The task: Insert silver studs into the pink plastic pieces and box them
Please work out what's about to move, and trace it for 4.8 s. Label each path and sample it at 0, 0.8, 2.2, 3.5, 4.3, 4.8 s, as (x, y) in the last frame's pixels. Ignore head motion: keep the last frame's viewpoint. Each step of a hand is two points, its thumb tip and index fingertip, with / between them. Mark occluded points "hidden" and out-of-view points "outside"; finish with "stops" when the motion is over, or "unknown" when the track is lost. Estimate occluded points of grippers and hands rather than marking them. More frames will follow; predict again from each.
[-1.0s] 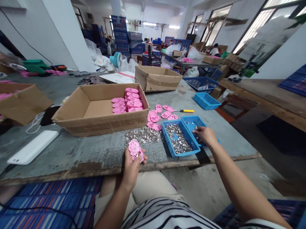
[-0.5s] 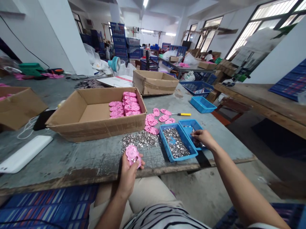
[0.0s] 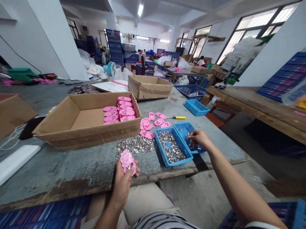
pink plastic piece: (128, 162) (134, 162) (135, 148) (130, 147) (130, 147) (130, 143)
left hand: (135, 164)/(130, 159) (146, 162)/(134, 157) (149, 148)/(138, 146) (103, 142)/(125, 127) (109, 137)/(125, 128) (136, 145)/(130, 132)
right hand: (187, 138)/(191, 137) (139, 166)/(147, 167) (143, 151)/(147, 152) (128, 148)/(140, 151) (126, 150)/(140, 152) (128, 146)/(133, 149)

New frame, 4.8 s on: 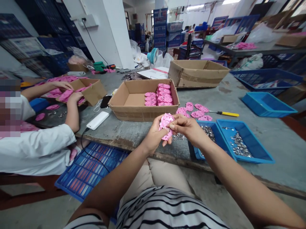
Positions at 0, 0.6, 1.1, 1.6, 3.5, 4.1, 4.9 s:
pink plastic piece: (166, 125) (148, 82) (152, 91) stops
pink plastic piece: (201, 108) (201, 108) (201, 108) (201, 108) (179, 150) (177, 151) (171, 141)
left hand: (173, 128)/(168, 116) (150, 89)/(148, 84) (148, 94)/(151, 92) (151, 94)/(151, 93) (181, 150)/(183, 144) (179, 151)/(182, 145) (185, 144)/(177, 138)
right hand: (167, 126)/(169, 130) (204, 106)/(202, 112) unknown

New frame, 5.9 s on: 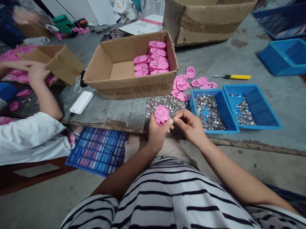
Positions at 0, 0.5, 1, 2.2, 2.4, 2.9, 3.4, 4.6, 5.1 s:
pink plastic piece: (162, 116) (166, 120) (167, 121) (172, 113) (170, 110) (167, 112) (165, 114) (160, 115) (161, 115)
left hand: (173, 118)/(165, 115) (158, 113)/(165, 109) (162, 113)/(168, 111) (183, 119)/(175, 113) (182, 116)/(173, 111) (180, 118)/(171, 113) (179, 118)/(168, 113) (146, 119)/(166, 106) unknown
right hand: (173, 118)/(175, 122) (171, 122)/(171, 127) (172, 122)/(172, 121) (190, 114)/(192, 115) (184, 115)/(185, 118) (180, 117)/(174, 120) (178, 116)/(176, 120) (170, 120)/(173, 125) (168, 118)/(171, 124)

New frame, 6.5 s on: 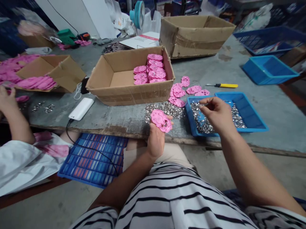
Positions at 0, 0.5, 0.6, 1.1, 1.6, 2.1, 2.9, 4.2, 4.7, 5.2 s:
pink plastic piece: (161, 121) (155, 121) (154, 120) (152, 122) (156, 123) (159, 117) (160, 120) (157, 123) stops
left hand: (150, 121)/(167, 115) (149, 116)/(158, 115) (147, 117)/(157, 115) (145, 118)/(155, 117) (150, 118)/(159, 118) (170, 121)/(163, 118) (171, 125)/(163, 121) (146, 125)/(163, 117) (145, 129)/(162, 113) (146, 131)/(162, 115)
right hand: (195, 110)/(195, 108) (181, 115)/(178, 115) (179, 115)/(177, 116) (178, 114)/(178, 115) (181, 113)/(182, 116) (174, 119)/(169, 119) (171, 121)/(170, 121) (167, 123)/(170, 128) (161, 125)/(165, 132) (160, 124)/(164, 131)

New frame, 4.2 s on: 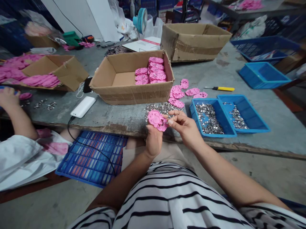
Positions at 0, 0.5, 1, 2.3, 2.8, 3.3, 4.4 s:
pink plastic piece: (157, 120) (156, 120) (156, 120) (158, 121) (162, 124) (164, 124) (158, 123)
left hand: (147, 121)/(163, 115) (146, 125)/(162, 112) (147, 126)/(162, 114) (162, 125)/(159, 118) (162, 127)/(162, 116) (166, 128)/(163, 112) (163, 126)/(162, 121)
right hand: (167, 120)/(170, 126) (161, 122)/(164, 129) (160, 121)/(163, 128) unknown

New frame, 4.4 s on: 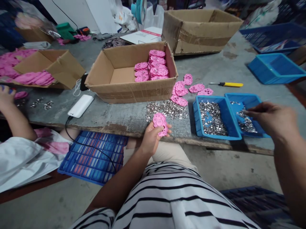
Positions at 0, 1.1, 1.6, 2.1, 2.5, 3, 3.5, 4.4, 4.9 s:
pink plastic piece: (160, 124) (160, 122) (159, 123) (159, 124) (160, 123) (165, 125) (167, 127) (169, 129) (169, 130)
left hand: (166, 127)/(164, 121) (172, 126)/(163, 122) (171, 126)/(165, 123) (170, 127)/(165, 123) (171, 127)/(164, 122) (154, 114)/(170, 114) (156, 116)/(172, 113) (159, 116)/(172, 113) (159, 116)/(174, 115)
right hand: (242, 111)/(246, 113) (172, 129)/(171, 127) (170, 128)/(171, 129) (170, 126)/(169, 128) (169, 126)/(172, 129) (173, 122)/(174, 128) (171, 124)/(174, 129) (170, 128)/(177, 133) (170, 128)/(176, 133)

